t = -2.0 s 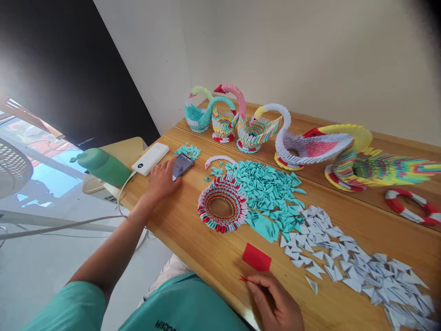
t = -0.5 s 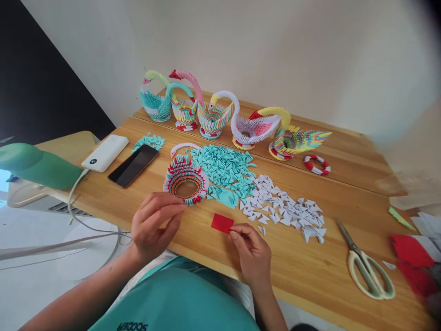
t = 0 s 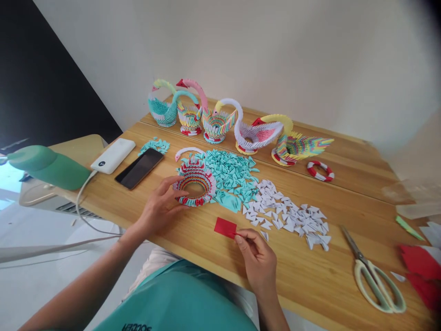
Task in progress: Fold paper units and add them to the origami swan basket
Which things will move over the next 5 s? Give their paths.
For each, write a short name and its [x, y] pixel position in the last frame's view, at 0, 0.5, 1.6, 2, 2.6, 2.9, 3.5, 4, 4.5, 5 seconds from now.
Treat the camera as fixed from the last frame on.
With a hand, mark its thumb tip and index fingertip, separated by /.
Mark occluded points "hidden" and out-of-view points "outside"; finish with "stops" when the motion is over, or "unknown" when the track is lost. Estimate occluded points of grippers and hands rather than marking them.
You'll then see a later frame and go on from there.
left hand: [188, 204]/[188, 195] [195, 249]/[205, 235] [224, 230]/[223, 237] [225, 234]/[223, 241] [227, 233]/[222, 240] [228, 237]/[230, 237] [231, 237]/[232, 238] [229, 241]/[233, 242] [229, 239]/[231, 243] [226, 242]/[233, 243]
right hand: [238, 235]/[234, 236] [237, 233]/[235, 232] [233, 230]/[229, 230] [230, 234]/[228, 239] [230, 238]/[229, 241] [231, 238]/[231, 225] [237, 238]/[234, 238] [240, 236]/[237, 244] stops

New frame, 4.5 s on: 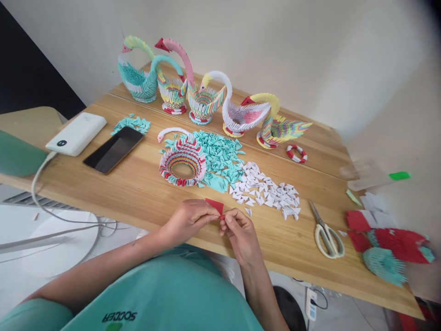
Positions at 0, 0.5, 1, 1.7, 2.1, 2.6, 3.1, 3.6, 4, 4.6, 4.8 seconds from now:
small folded red paper unit: [222, 216] [223, 216] [222, 215] [221, 215] [219, 217] [221, 228] [230, 220] [224, 205] stops
cream-handled scissors: [324, 230] [324, 230] [324, 230] [324, 230] [324, 230] [324, 230] [291, 241] [253, 253] [244, 254] [247, 248] [245, 247]
left hand: [219, 217]/[220, 220] [216, 219]/[222, 220] [216, 217]/[220, 218] [215, 216]/[215, 217] [215, 217]/[215, 220] [228, 225]/[227, 222] [232, 214]/[230, 217] [223, 203]/[222, 203] [224, 203]/[224, 200] stops
right hand: [226, 215]/[224, 221] [226, 215]/[223, 220] [224, 213]/[223, 220] [225, 215]/[224, 219] [224, 216]/[222, 220] [263, 223]/[259, 217] unknown

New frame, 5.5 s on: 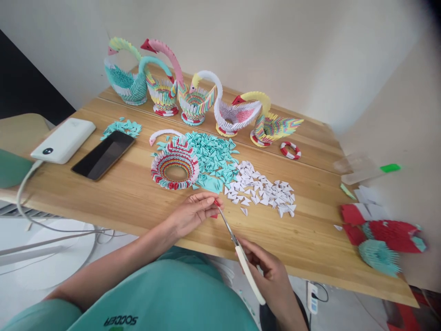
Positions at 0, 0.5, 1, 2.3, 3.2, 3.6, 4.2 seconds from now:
cream-handled scissors: [240, 252] [239, 251] [236, 243] [238, 248] [234, 246] [235, 244] [235, 242]
right hand: [241, 258]/[235, 239] [241, 256]/[234, 238] [241, 252]/[235, 233] [240, 253]/[235, 237] [234, 249]/[225, 238] [239, 254]/[234, 237] [239, 250]/[235, 233]

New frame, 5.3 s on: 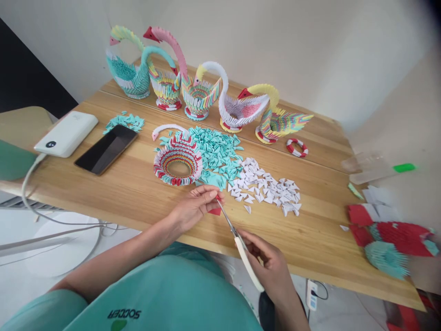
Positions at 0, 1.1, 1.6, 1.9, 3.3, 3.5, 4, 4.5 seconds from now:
small folded red paper unit: [218, 197] [219, 199] [218, 234] [208, 241] [192, 214] [194, 210] [170, 179] [183, 171]
cream-handled scissors: [240, 245] [317, 222] [309, 223] stops
left hand: [217, 193]/[217, 191] [218, 195]/[219, 191] [219, 230]/[222, 185] [211, 239]/[214, 187] [189, 214]/[191, 225] [179, 214]/[177, 220] [178, 188]/[159, 145] [183, 180]/[171, 140]
right hand: [241, 246]/[235, 232] [318, 228]/[325, 219] [224, 225]/[217, 216] [214, 231]/[210, 229] [195, 214]/[189, 213] [199, 208]/[194, 209] [175, 174]/[173, 173] [184, 166]/[186, 166]

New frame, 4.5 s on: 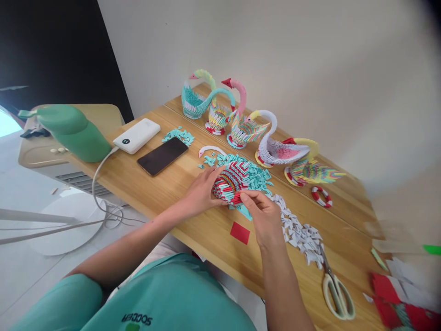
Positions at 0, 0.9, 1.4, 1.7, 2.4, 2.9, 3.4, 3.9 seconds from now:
small folded red paper unit: [236, 197] [255, 192] [256, 192] [255, 193] [251, 196] [226, 203] [225, 207] [224, 208]
unfinished red, white and teal origami basket: [231, 182] [238, 184] [239, 184] [238, 184] [237, 184] [222, 187] stops
left hand: [228, 203]/[227, 166] [237, 200]/[234, 163] [238, 200]/[235, 163] [238, 200]/[235, 163] [236, 200]/[234, 164] [222, 211]/[224, 184] [221, 209]/[220, 206] [220, 209]/[220, 206]
right hand: [241, 194]/[239, 193] [259, 191]/[256, 191] [259, 192]/[257, 193] [259, 192]/[257, 191] [255, 193]/[254, 191] [231, 206]/[227, 204] [224, 209]/[222, 207] [223, 210]/[219, 207]

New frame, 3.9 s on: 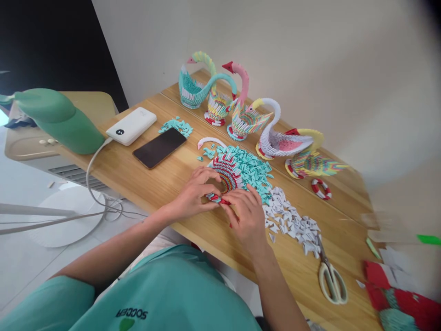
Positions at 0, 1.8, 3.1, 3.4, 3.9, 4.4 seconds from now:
red paper rectangle: [238, 225] [238, 225] [247, 226] [250, 228] [249, 227] [248, 224]
left hand: [221, 202]/[220, 199] [228, 200]/[226, 197] [258, 226]/[242, 228] [259, 228]/[250, 228] [259, 238]/[250, 235] [256, 232]/[254, 230]
right hand: [224, 203]/[219, 200] [257, 284]/[252, 281] [276, 236]/[272, 228] [269, 240]/[265, 239] [271, 241]/[265, 239] [267, 238]/[262, 235]

